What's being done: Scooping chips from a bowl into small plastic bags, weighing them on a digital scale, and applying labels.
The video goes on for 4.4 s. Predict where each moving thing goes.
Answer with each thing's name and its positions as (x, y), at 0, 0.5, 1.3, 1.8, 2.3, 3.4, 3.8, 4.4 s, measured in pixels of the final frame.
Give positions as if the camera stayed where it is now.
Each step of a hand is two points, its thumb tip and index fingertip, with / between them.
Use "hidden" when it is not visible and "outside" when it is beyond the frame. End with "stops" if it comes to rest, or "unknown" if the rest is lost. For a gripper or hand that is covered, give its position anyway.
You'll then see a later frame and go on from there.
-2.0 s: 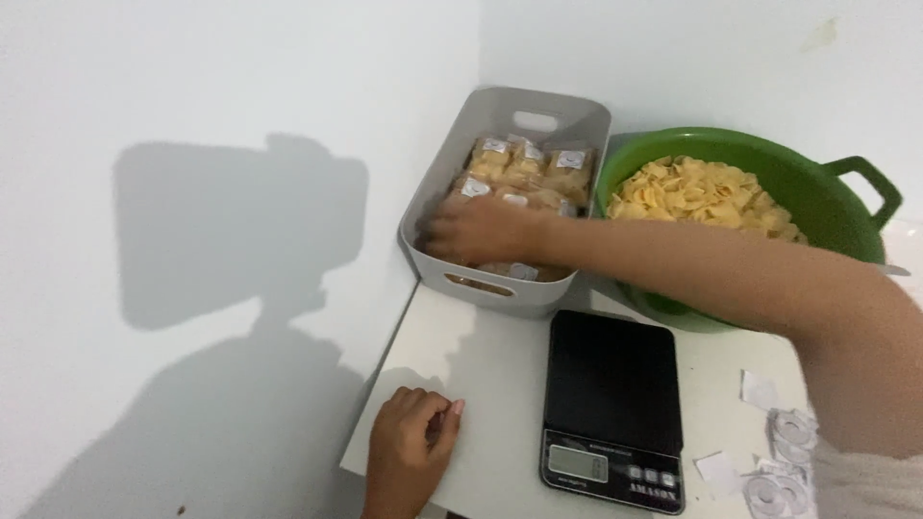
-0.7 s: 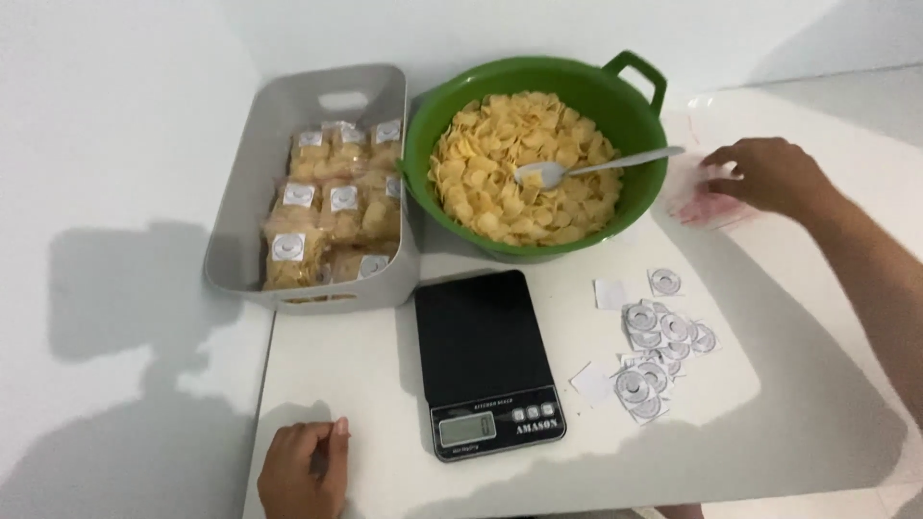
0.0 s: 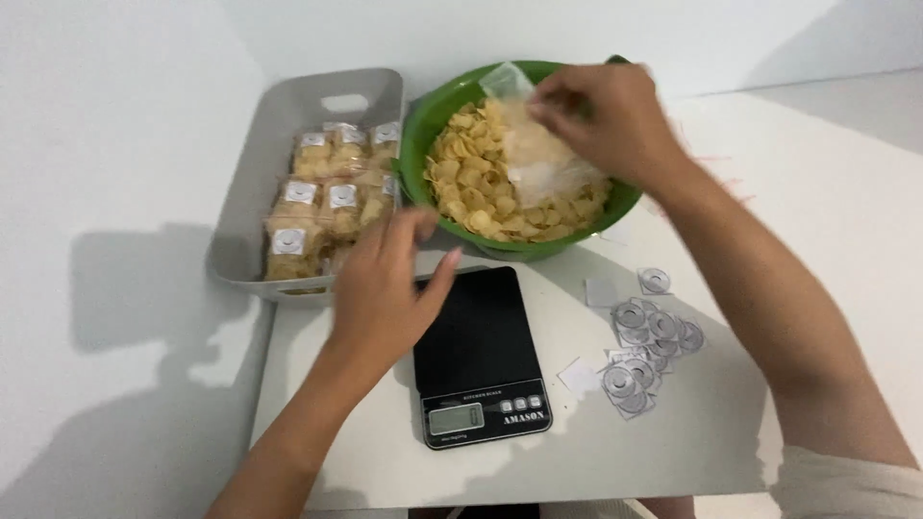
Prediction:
small clear zip bag: (537, 137) (494, 114) (505, 127) (517, 123) (503, 139) (486, 121) (495, 125) (502, 126)
metal spoon: (600, 153) (600, 153) (600, 153) (600, 153) (600, 153) (574, 95) (589, 105) (616, 60)
left hand: (453, 253)/(434, 228) (472, 107)/(470, 133) (512, 158)/(522, 76) (512, 156)/(507, 76) (516, 152)/(502, 93) (520, 134)/(482, 97) (521, 148)/(485, 101) (531, 143)/(491, 94)
right hand: (529, 111)/(532, 101) (507, 93)/(525, 51) (521, 121)/(517, 128) (556, 72)/(550, 80) (503, 130)/(488, 116) (582, 69)/(571, 97) (610, 75)/(587, 100) (665, 20)/(629, 51)

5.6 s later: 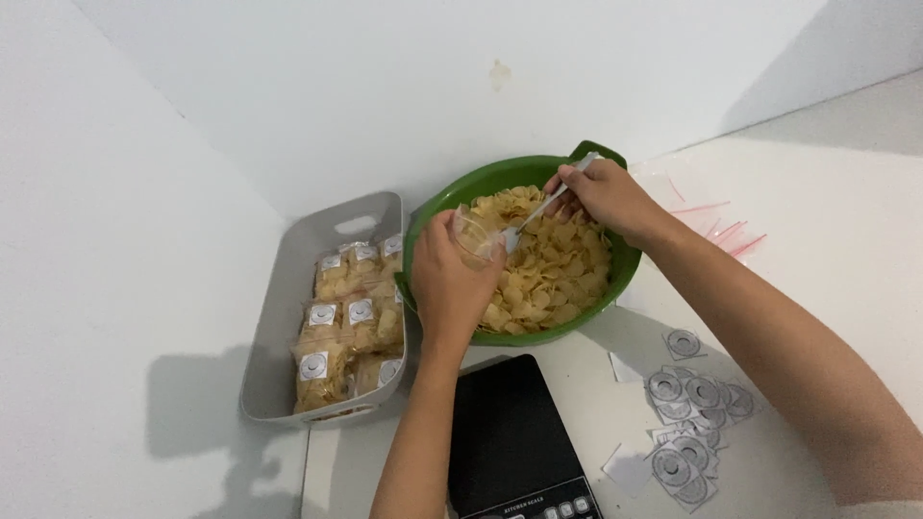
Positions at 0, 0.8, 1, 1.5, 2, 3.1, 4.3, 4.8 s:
metal spoon: (542, 206) (556, 210) (552, 211) (557, 212) (547, 206) (551, 173) (566, 167) (538, 189)
right hand: (562, 168)/(543, 196) (559, 168)/(554, 213) (566, 164)/(554, 200) (543, 192)/(549, 226) (564, 171)/(546, 194) (581, 125)/(552, 160) (612, 98)/(594, 139) (593, 113)/(578, 152)

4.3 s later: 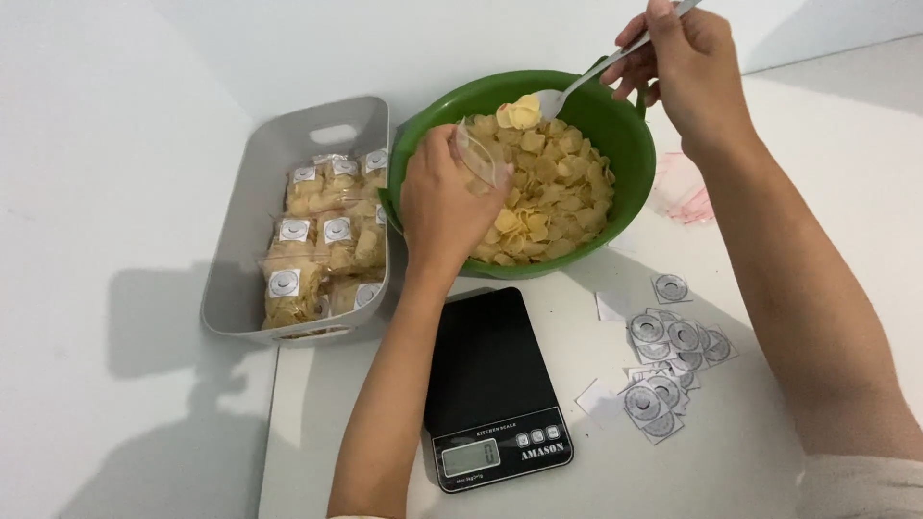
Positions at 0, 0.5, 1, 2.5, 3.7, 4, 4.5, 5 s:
metal spoon: (594, 71) (564, 90) (563, 95) (582, 78) (581, 123) (569, 147) (574, 148) (606, 88)
right hand: outside/(623, 49) (635, 6)/(605, 60) (621, 19)/(591, 75) outside/(624, 48) (611, 77)/(589, 110) (581, 105)/(571, 142) (590, 89)/(582, 124) (612, 56)/(607, 88)

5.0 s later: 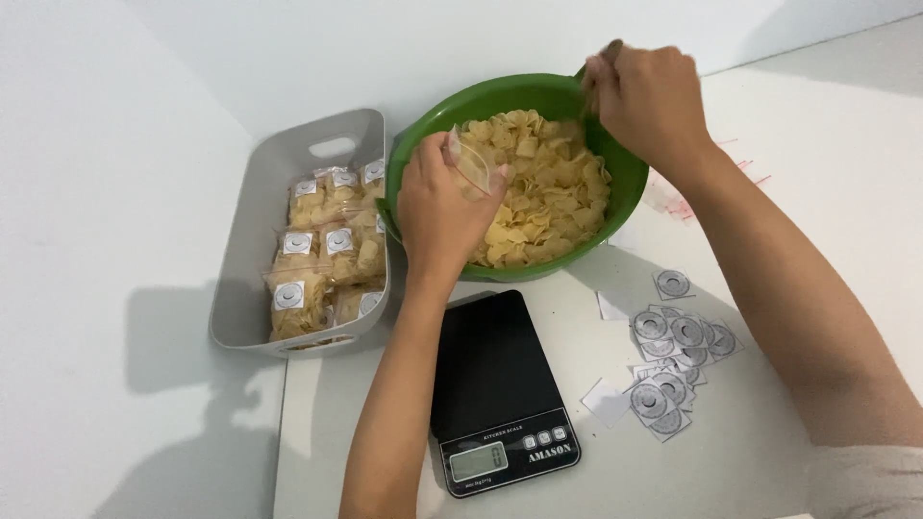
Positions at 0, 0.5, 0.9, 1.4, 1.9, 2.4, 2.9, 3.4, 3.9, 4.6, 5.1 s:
small clear zip bag: (470, 164) (448, 158) (451, 158) (459, 158) (463, 163) (471, 163) (475, 167) (464, 165) (462, 166) (471, 165) (472, 162)
metal spoon: (596, 89) (550, 178) (538, 230) (561, 146) (593, 160) (583, 130) (565, 97) (505, 110) (514, 126) (550, 56) (547, 42)
left hand: (504, 171)/(453, 146) (479, 156)/(422, 130) (482, 167)/(424, 131) (485, 168)/(431, 133) (490, 174)/(438, 137) (500, 173)/(445, 135) (506, 176)/(451, 140) (493, 173)/(440, 140) (493, 173)/(438, 141) (503, 175)/(453, 153) (503, 175)/(451, 144)
right hand: (599, 58)/(597, 89) (535, 125)/(540, 170) (527, 201)/(542, 222) (571, 109)/(564, 142) (595, 147)/(578, 168) (637, 96)/(605, 107) (626, 43)/(587, 77) (502, 44)/(499, 79) (512, 54)/(515, 105) outside/(572, 22) outside/(557, 4)

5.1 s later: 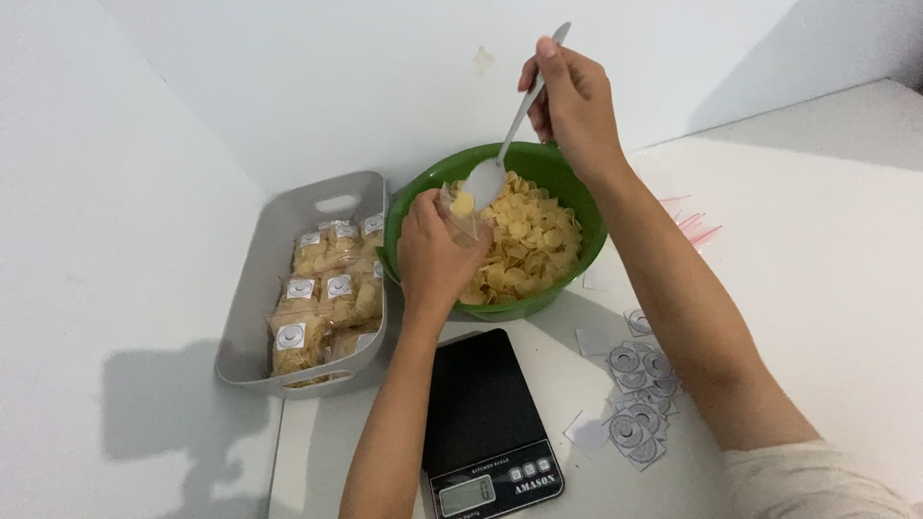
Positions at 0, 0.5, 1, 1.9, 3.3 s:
metal spoon: (518, 120) (533, 166) (535, 154) (535, 120) (516, 200)
right hand: (546, 39)/(525, 93) (527, 128)/(531, 152) (538, 116)/(535, 142) (576, 54)/(556, 92) (515, 149)/(512, 177)

